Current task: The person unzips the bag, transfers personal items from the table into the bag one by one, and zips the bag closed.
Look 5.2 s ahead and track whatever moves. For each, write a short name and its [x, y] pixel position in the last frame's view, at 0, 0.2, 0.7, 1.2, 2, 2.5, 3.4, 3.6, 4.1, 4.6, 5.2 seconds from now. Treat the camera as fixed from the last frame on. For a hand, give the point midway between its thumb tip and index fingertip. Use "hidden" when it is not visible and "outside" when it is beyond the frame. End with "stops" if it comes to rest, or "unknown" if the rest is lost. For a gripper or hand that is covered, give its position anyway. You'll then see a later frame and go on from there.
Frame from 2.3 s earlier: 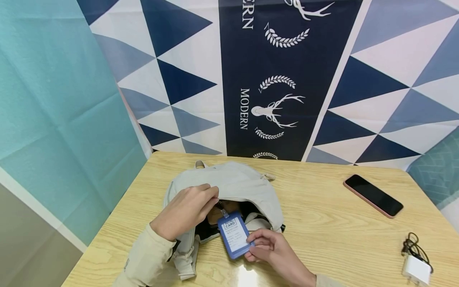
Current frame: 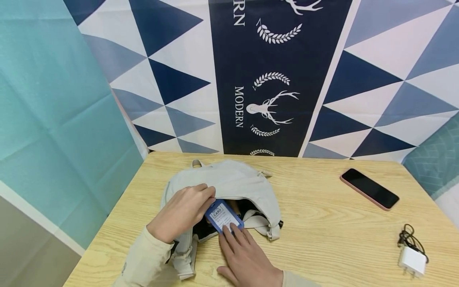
blue ID card holder: [224, 218] [222, 216] [222, 210] stops
black cosmetic tube: [281, 224] [281, 224] [281, 224] [281, 224] [281, 224] [281, 224] [283, 220] [285, 220] [291, 219] [297, 209] [276, 215]
right hand: [225, 252] [223, 247] [222, 244] [225, 243] [244, 247] [296, 232] [291, 221] [298, 224] [304, 224] [317, 215] [293, 225]

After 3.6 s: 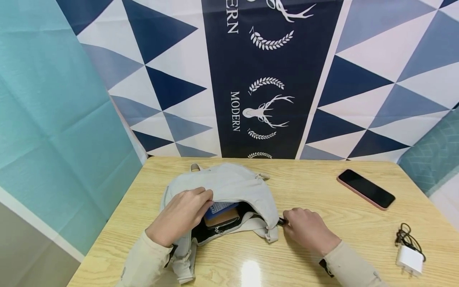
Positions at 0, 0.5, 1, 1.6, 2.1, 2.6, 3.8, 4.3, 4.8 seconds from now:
black cosmetic tube: [283, 222] [288, 220] [293, 211] [272, 218] [252, 221] hidden hidden hidden hidden
right hand: [295, 226] [300, 225] [313, 217] [289, 227] [265, 228] unknown

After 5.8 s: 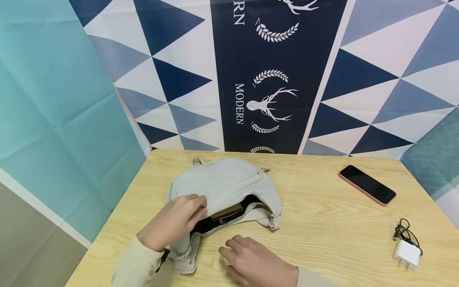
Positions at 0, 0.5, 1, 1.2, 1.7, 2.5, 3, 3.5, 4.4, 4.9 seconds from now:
left hand: [211, 213] [182, 249] [193, 269] [195, 268] [193, 262] [191, 257] [192, 258] [192, 258] [185, 257] [184, 259]
right hand: [231, 261] [186, 261] [193, 263] [193, 252] [194, 241] [203, 270] [217, 250] [226, 240] [270, 203] [295, 198]

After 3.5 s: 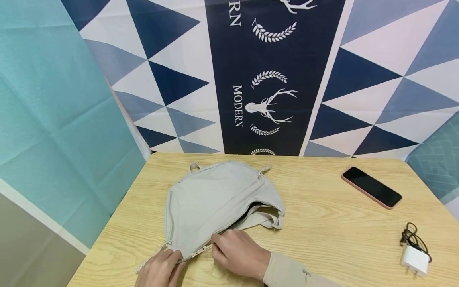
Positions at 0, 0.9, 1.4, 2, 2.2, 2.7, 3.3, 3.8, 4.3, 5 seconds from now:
light gray fabric bag: [217, 202] [216, 202] [217, 204] [219, 206] [219, 206] [221, 206] [225, 206] stops
left hand: [190, 266] [182, 265] [182, 267] [236, 237] [254, 226] [254, 219] [256, 224] [267, 216] [279, 197] [284, 194]
right hand: [225, 248] [271, 208] [296, 202] [295, 222] [296, 223] [308, 228] [312, 247] [299, 207] [288, 193] [288, 197]

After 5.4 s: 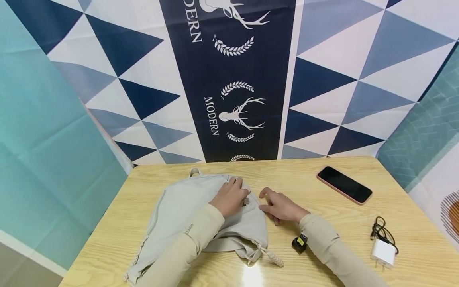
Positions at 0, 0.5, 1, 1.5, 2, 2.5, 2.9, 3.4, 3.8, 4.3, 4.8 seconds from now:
left hand: [253, 199] [250, 204] [244, 209] [237, 214] [232, 214] [221, 216] [201, 221] [167, 234] [151, 243] [178, 232] [202, 210]
right hand: [266, 203] [268, 207] [261, 217] [261, 217] [264, 215] [272, 212] stops

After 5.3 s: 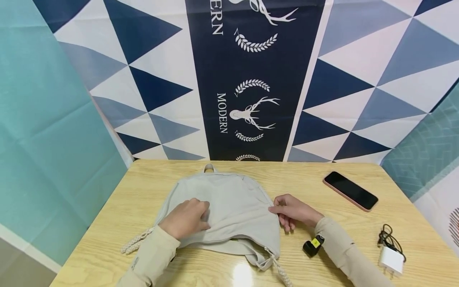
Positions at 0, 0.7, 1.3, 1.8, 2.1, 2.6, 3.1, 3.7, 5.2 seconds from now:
light gray fabric bag: [218, 211] [217, 212] [217, 215] [219, 215] [220, 212] [224, 209] [225, 207] [230, 216] [228, 220]
left hand: [214, 224] [213, 220] [209, 228] [206, 223] [206, 211] [213, 197] [204, 183] [215, 192] [212, 198]
right hand: [282, 212] [281, 211] [281, 211] [280, 212] [276, 200] [240, 230] [241, 239] [227, 219] [251, 235]

